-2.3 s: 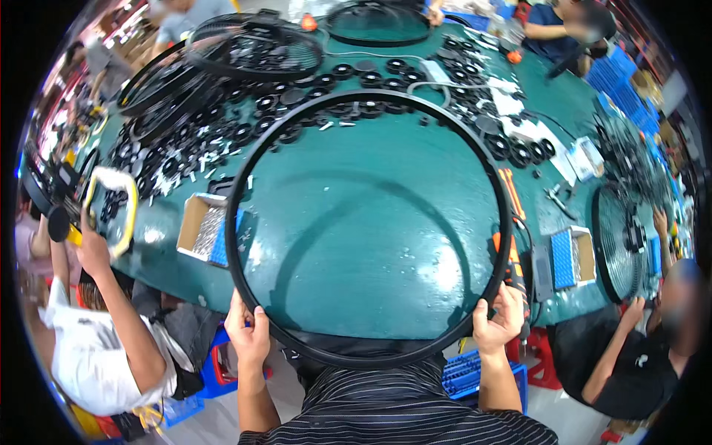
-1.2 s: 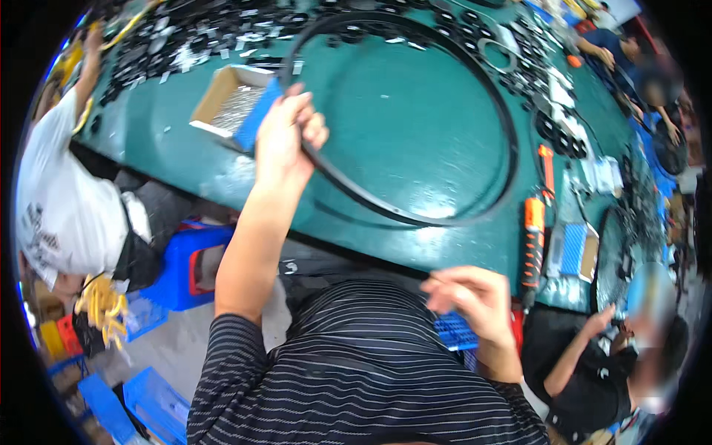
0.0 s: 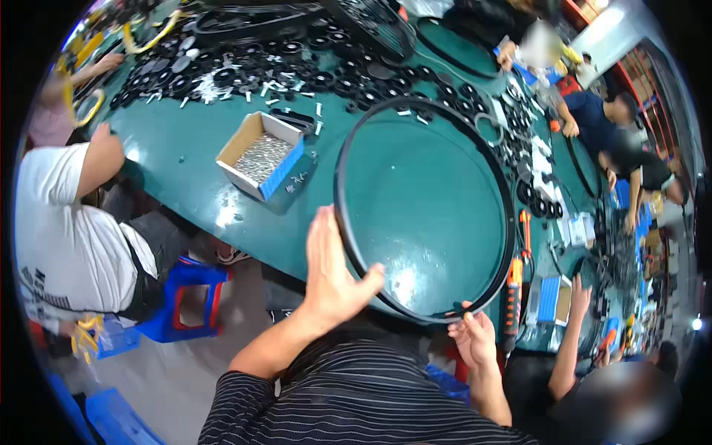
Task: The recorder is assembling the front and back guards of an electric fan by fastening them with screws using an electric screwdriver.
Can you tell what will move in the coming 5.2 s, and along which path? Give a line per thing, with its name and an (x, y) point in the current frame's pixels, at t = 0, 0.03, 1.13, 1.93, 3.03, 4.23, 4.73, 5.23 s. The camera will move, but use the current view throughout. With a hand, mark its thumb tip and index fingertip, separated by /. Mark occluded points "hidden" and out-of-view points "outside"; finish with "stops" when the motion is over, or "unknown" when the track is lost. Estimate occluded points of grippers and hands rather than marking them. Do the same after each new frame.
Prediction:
black plastic fan rim ring: (424, 209) (424, 219) (406, 221) stops
black wire fan guard with motor housing: hidden hidden (636, 247) (632, 173) (622, 160) (420, 216) (415, 203) (389, 193)
left hand: (372, 271)/(336, 215) (361, 266)/(332, 212) (324, 235)/(308, 203) (320, 241)/(305, 208) (309, 229)/(289, 192) (350, 337)/(395, 209) (297, 226)/(285, 201) (312, 232)/(311, 201)
right hand: (466, 314)/(463, 303) (463, 315)/(460, 307) (621, 235)/(641, 241) (614, 198)/(634, 206) (651, 146)/(656, 158) (479, 282)/(503, 168) (468, 243)/(465, 171) (451, 238)/(435, 173)

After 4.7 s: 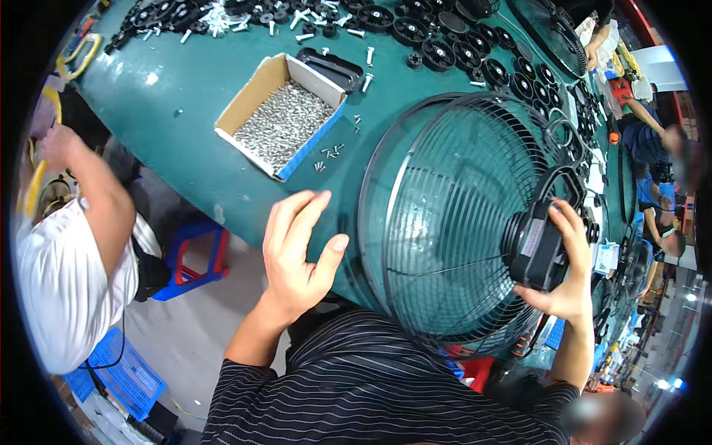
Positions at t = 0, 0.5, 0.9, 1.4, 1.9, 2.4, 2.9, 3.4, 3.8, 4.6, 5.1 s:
black plastic fan rim ring: (458, 220) (458, 220) (458, 220) (458, 220) (455, 219) (453, 213) (406, 202) (450, 220) (441, 215) stops
black wire fan guard with motor housing: (487, 228) (458, 200) (452, 190) (454, 195) (468, 221) (463, 214) (401, 194) (460, 218) (452, 215) stops
orange and black electric screwdriver: (525, 339) (525, 339) (525, 339) (525, 339) (525, 339) (525, 339) (525, 339) (525, 339) (525, 339) (525, 339) (535, 306)
left hand: (341, 235)/(327, 196) (355, 232)/(359, 191) (353, 230)/(358, 188) (352, 229)/(358, 188) (388, 196)/(374, 149) (386, 174)/(369, 129) (307, 121)/(311, 93) unknown
right hand: (524, 286)/(552, 210) (508, 272)/(518, 197) (510, 270)/(518, 192) (506, 271)/(520, 190) (553, 286)/(558, 269) (545, 293)/(549, 270) (479, 334)/(531, 290) (469, 343)/(525, 296) (470, 342)/(519, 297) (517, 325)/(541, 315) (519, 319)/(547, 302)

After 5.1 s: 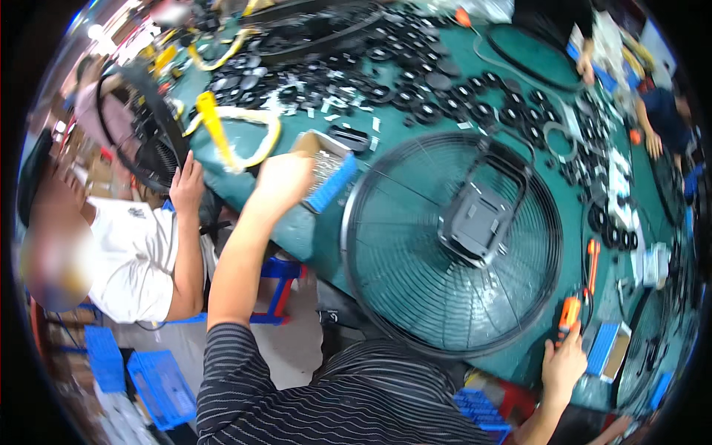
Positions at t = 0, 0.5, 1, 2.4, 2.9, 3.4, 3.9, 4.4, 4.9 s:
black plastic fan rim ring: (452, 245) (452, 245) (452, 245) (452, 245) (463, 259) (469, 264) (474, 262) (476, 260) (472, 254)
black wire fan guard with motor housing: (458, 241) (458, 241) (458, 241) (458, 241) (467, 256) (473, 261) (476, 258) (478, 258) (472, 253)
orange and black electric screwdriver: (566, 328) (605, 374) (624, 401) (630, 361) (621, 299) (613, 286) (611, 272) (614, 265) (622, 268)
small silver screw: hidden hidden hidden (576, 311) (553, 299) hidden hidden hidden hidden
left hand: (304, 179)/(305, 172) (317, 170)/(316, 169) (424, 279)/(420, 275) (567, 308)/(570, 302) (549, 281)/(551, 293) (552, 282)/(550, 286) stops
right hand: (552, 348)/(581, 322) (630, 373)/(632, 349) (628, 415)/(649, 375) unknown

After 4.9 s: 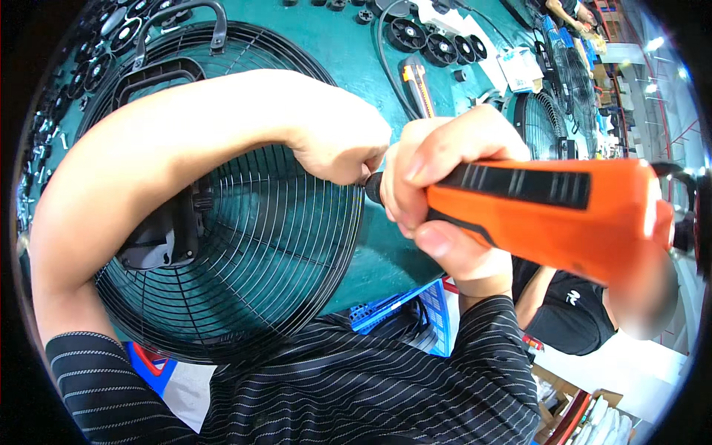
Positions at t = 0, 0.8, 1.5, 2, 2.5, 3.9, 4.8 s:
black plastic fan rim ring: (222, 192) (191, 204) (179, 190) (179, 193) (179, 193) (184, 189) (211, 199)
black wire fan guard with motor housing: (215, 197) (184, 201) (175, 183) (171, 187) (171, 187) (182, 176) (202, 186)
orange and black electric screwdriver: (517, 206) (488, 283) (480, 285) (475, 259) (474, 271) (391, 198) (494, 333)
left hand: (357, 168)/(349, 170) (258, 355)/(204, 326) (240, 333)/(184, 304) (61, 253)/(58, 246) (63, 253)/(63, 250) (94, 274)/(97, 267) (229, 364)/(234, 362)
right hand: (421, 275)/(438, 169) (476, 267)/(508, 246) (465, 262)/(498, 243) (445, 243)/(478, 218) (442, 255)/(476, 229) (367, 207)/(367, 181) (501, 341)/(508, 294)

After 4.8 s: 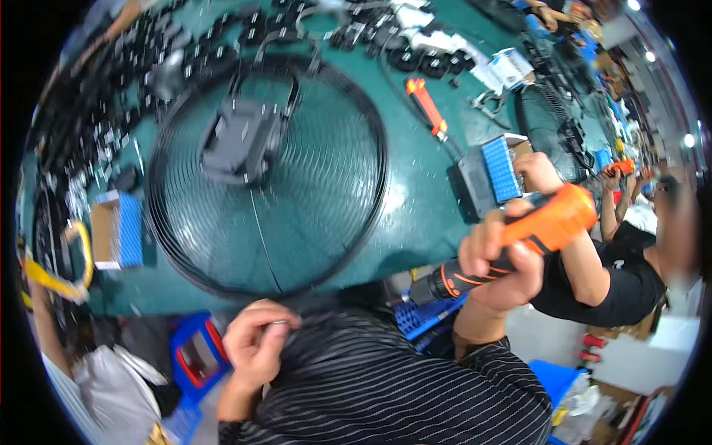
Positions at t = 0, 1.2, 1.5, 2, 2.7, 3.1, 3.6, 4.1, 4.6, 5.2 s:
black plastic fan rim ring: (267, 178) (267, 178) (267, 178) (267, 178) (267, 178) (260, 222) (262, 222) (258, 213) (247, 187) (260, 173)
black wire fan guard with motor housing: (260, 170) (260, 170) (260, 170) (260, 170) (260, 170) (269, 211) (272, 210) (271, 195) (258, 172) (258, 163)
orange and black electric screwdriver: (510, 245) (470, 294) (473, 304) (408, 316) (325, 323) (304, 323) (290, 313) (332, 320) (501, 213) (520, 173)
small silver screw: (286, 324) (351, 319) (342, 324) (338, 322) (284, 286) (268, 288) hidden hidden hidden hidden
left hand: (273, 320)/(278, 316) (345, 322)/(347, 316) (340, 325)/(343, 318) (335, 327)/(325, 322) (315, 293)/(285, 301) (309, 292)/(264, 262) (310, 292)/(268, 261) (307, 298)/(271, 263) (279, 305)/(253, 266) (146, 238)/(138, 231)
right hand: (517, 250)/(509, 206) (492, 321)/(510, 255) (458, 344)/(473, 293) (433, 354)/(444, 294) (335, 375)/(307, 332) (310, 373)/(285, 335) (295, 359)/(274, 331) (343, 366)/(333, 366) (514, 203)/(509, 160) (504, 156)/(514, 139)

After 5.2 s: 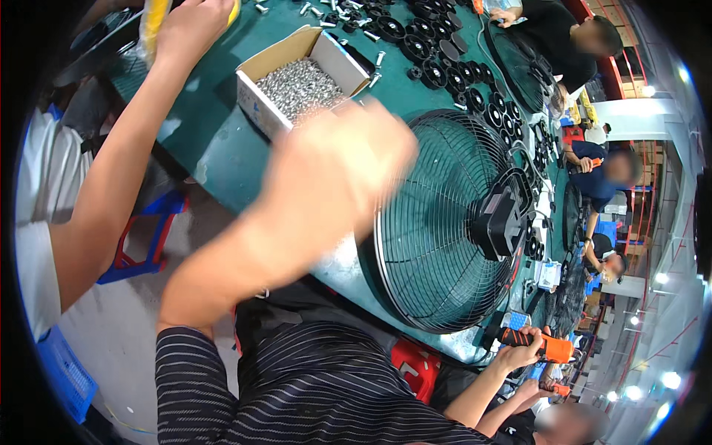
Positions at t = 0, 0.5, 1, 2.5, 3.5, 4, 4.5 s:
black plastic fan rim ring: (441, 220) (441, 220) (441, 220) (441, 220) (424, 240) (426, 243) (431, 246)
black wire fan guard with motor housing: (455, 220) (455, 220) (455, 220) (455, 220) (438, 241) (440, 244) (444, 246)
orange and black electric screwdriver: (536, 344) (541, 331) (545, 328) (505, 366) (499, 317) (495, 319) (491, 345)
left hand: (374, 167)/(383, 154) (297, 96)/(294, 99) (312, 82)/(313, 72) (394, 359)/(401, 350) (387, 293)/(431, 265) (415, 282)/(446, 269) (413, 285)/(441, 272)
right hand: (539, 332)/(546, 327) (544, 319)/(549, 312) (546, 315)/(549, 309) (533, 383)/(545, 350) (518, 344)/(532, 296) (521, 349)/(535, 291) (493, 375)/(524, 338)

